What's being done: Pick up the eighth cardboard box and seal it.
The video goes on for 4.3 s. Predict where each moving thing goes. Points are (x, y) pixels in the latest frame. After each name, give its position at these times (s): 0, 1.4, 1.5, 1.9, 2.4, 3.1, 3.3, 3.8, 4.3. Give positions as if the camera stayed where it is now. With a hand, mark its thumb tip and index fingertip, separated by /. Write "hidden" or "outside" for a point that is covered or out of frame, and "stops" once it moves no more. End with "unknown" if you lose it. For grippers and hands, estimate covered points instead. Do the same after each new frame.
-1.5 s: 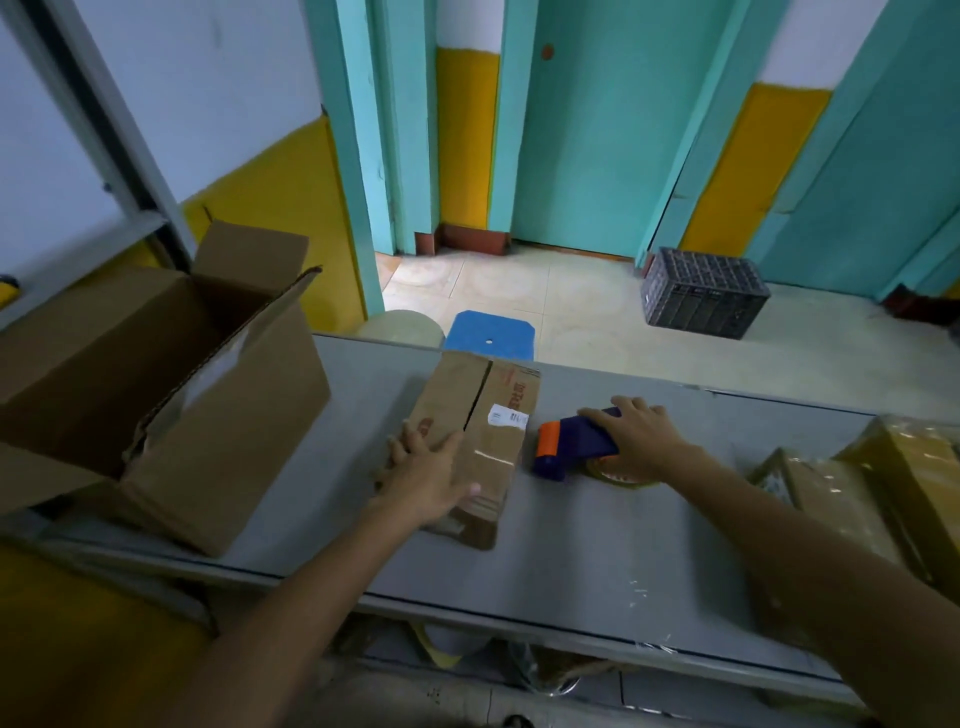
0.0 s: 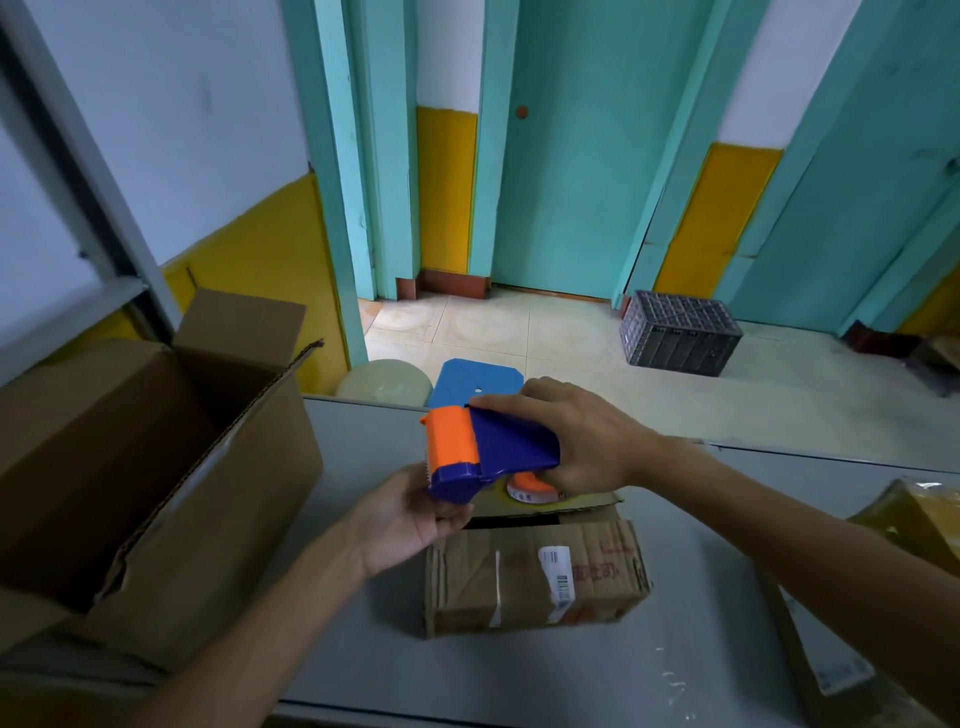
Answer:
small brown cardboard box with red print: (534, 567) (534, 567) (534, 567) (534, 567) (534, 567) (534, 567) (534, 567) (531, 560) (520, 544)
blue and orange tape dispenser: (502, 452) (497, 483) (502, 490) (501, 492) (527, 488) (555, 501) (545, 509) (546, 509) (615, 500)
left hand: (446, 463)/(469, 457) (434, 494)/(448, 495) (429, 488)/(441, 495) (438, 490)/(446, 497) (427, 486)/(435, 500) (391, 542)/(398, 553) (409, 553)/(407, 548) (525, 606)/(485, 465) (517, 596)/(483, 468)
right hand: (507, 472)/(472, 391) (508, 493)/(475, 417) (513, 496)/(478, 423) (515, 514)/(466, 430) (540, 517)/(487, 431) (556, 513)/(504, 459) (544, 513)/(488, 470) (544, 513)/(488, 467) (621, 523)/(565, 458)

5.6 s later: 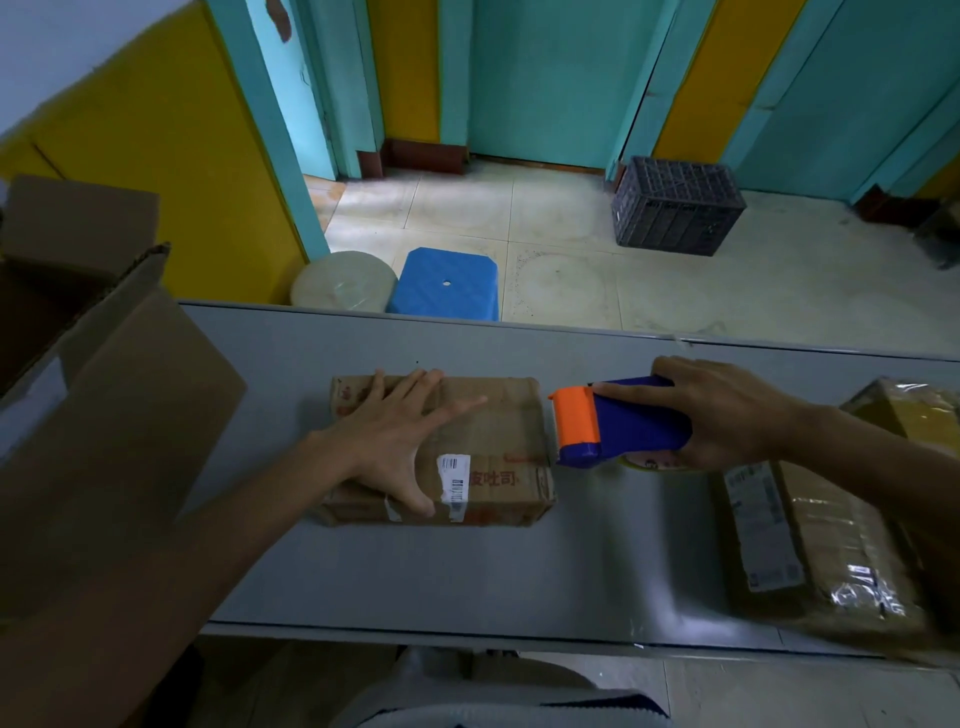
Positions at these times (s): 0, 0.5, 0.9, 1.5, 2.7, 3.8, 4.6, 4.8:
small brown cardboard box with red print: (438, 449) (437, 450) (435, 447) (418, 448) (428, 387) stops
blue and orange tape dispenser: (624, 422) (613, 443) (594, 444) (602, 472) (551, 382) (595, 405) (569, 414) (565, 412)
left hand: (436, 508)/(483, 389) (439, 514)/(486, 410) (453, 515)/(482, 411) (415, 506)/(465, 418) (460, 364)/(482, 361) (407, 459)/(411, 462) (383, 465)/(336, 449) (383, 397)/(379, 353)
right hand: (638, 466)/(595, 376) (616, 470)/(577, 396) (590, 456)/(550, 395) (597, 455)/(551, 422) (562, 414)/(527, 320) (638, 428)/(563, 357) (593, 437)/(537, 373) (582, 436)/(529, 374)

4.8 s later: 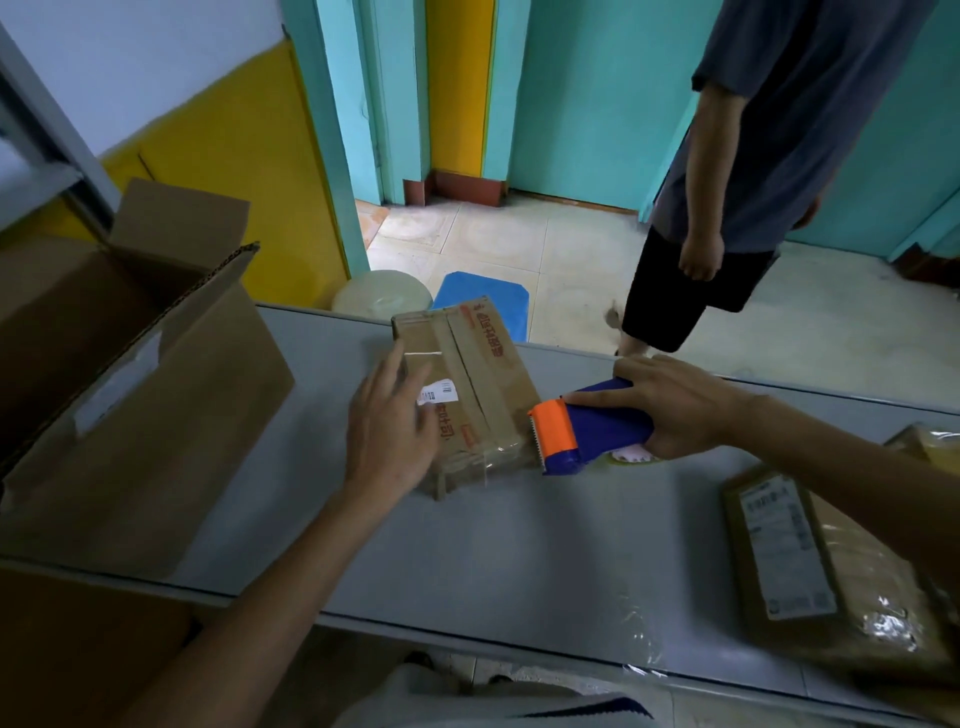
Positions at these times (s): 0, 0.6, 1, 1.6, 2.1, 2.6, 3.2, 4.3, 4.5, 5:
small brown cardboard box with red print: (468, 393) (449, 377) (456, 374) (456, 374) (456, 383) stops
blue and orange tape dispenser: (597, 428) (568, 435) (639, 432) (574, 445) (573, 446) (609, 436) stops
left hand: (428, 397)/(427, 357) (482, 429)/(485, 384) (481, 423)/(488, 380) (487, 436)/(487, 381) (449, 381)/(455, 341) (391, 436)/(394, 406) (392, 463)/(399, 425) (396, 459)/(393, 438) (401, 455)/(394, 439) (419, 450)/(382, 408)
right hand: (612, 453)/(565, 389) (579, 469)/(544, 392) (656, 467)/(618, 388) (578, 462)/(542, 405) (582, 470)/(538, 408) (521, 428)/(508, 404) (516, 451)/(497, 414) (514, 466)/(502, 427) (503, 455)/(501, 425) (462, 442)/(503, 355)

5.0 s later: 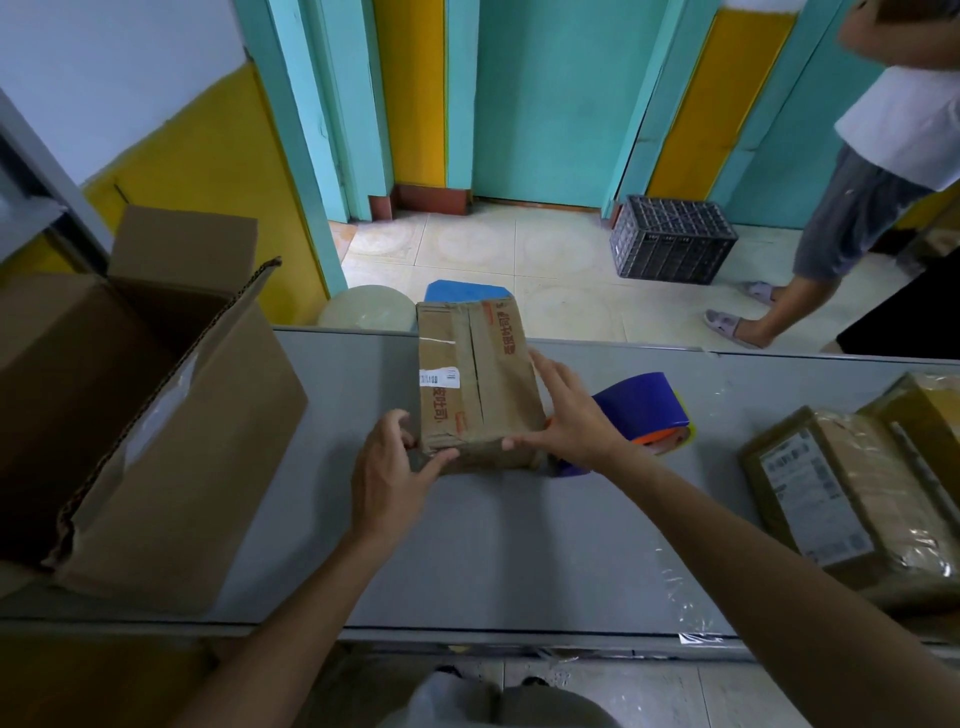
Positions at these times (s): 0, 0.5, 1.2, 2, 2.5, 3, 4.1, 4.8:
small brown cardboard box with red print: (480, 384) (472, 377) (461, 384) (437, 386) (459, 393) (496, 422) (521, 443) (521, 443)
blue and orange tape dispenser: (636, 417) (636, 417) (612, 425) (604, 437) (612, 369) (600, 383) (548, 425) (640, 480)
left hand: (451, 452)/(408, 415) (451, 444)/(406, 389) (392, 443)/(410, 388) (390, 427)/(401, 379) (490, 406)/(470, 394) (556, 483)/(512, 402) (453, 422)/(469, 434) (438, 477)/(441, 507)
right hand: (496, 438)/(522, 349) (493, 408)/(520, 352) (544, 454)/(533, 373) (604, 436)/(556, 396) (625, 383)/(579, 305) (630, 393)/(576, 318) (578, 465)/(523, 376) (669, 532)/(616, 435)

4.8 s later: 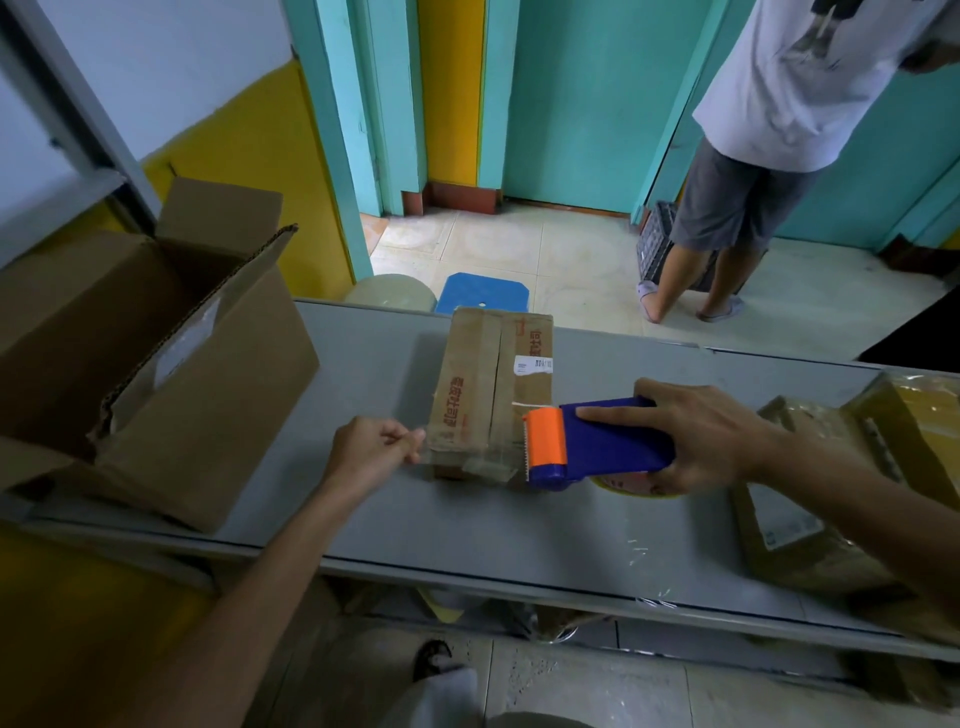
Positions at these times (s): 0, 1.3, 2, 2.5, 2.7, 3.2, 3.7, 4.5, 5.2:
small brown cardboard box with red print: (492, 390) (496, 392) (504, 395) (505, 396) (505, 398) (508, 397) (510, 399) (498, 399) (493, 398)
blue and orange tape dispenser: (602, 444) (600, 453) (654, 462) (655, 469) (669, 469) (616, 473) (623, 482) (655, 471) (655, 471)
left hand: (421, 430)/(420, 454) (496, 481)/(496, 417) (496, 481)/(498, 416) (496, 483)/(496, 415) (495, 484)/(498, 416) (496, 493)/(498, 415) (499, 475)/(488, 403) (419, 430)/(427, 416) (443, 480)/(432, 444)
right hand: (616, 485)/(577, 397) (619, 497)/(579, 413) (668, 495)/(631, 410) (672, 509)/(637, 422) (674, 504)/(644, 419) (624, 479)/(588, 420) (614, 488)/(580, 433) (561, 448)/(558, 429) (526, 470)/(543, 438)

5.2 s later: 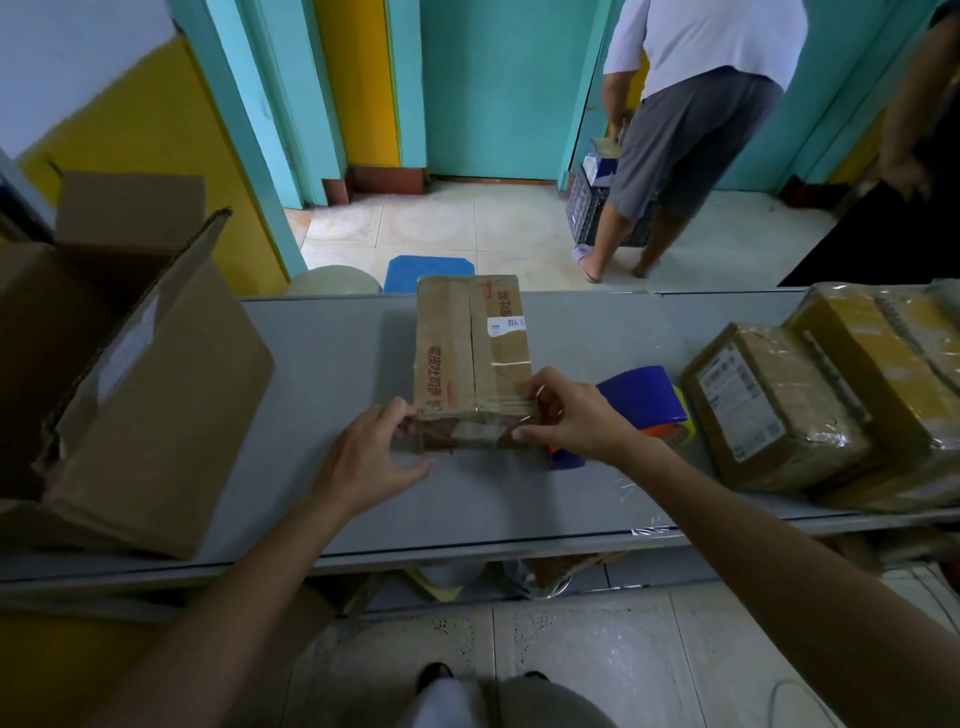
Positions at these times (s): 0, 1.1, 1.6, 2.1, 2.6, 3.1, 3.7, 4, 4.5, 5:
small brown cardboard box with red print: (474, 362) (469, 359) (469, 358) (467, 357) (467, 349) (468, 352) (439, 345) (407, 331) (331, 374) (521, 339)
blue and orange tape dispenser: (634, 410) (634, 410) (634, 410) (634, 410) (634, 410) (634, 410) (599, 418) (539, 300) (468, 345) (493, 344)
left hand: (433, 455)/(415, 421) (430, 433)/(411, 423) (419, 427)/(413, 400) (432, 439)/(441, 370) (461, 434)/(435, 373) (460, 420)/(435, 378) (412, 420)/(402, 339) (389, 409)/(368, 330) (321, 461)/(286, 376) (505, 433)/(452, 316)
right hand: (514, 429)/(525, 396) (523, 429)/(524, 393) (533, 433)/(523, 394) (529, 420)/(520, 392) (488, 420)/(522, 385) (500, 423)/(515, 378) (594, 416)/(578, 389) (543, 303)/(531, 261) (457, 363)/(453, 313) (537, 278)/(551, 227)

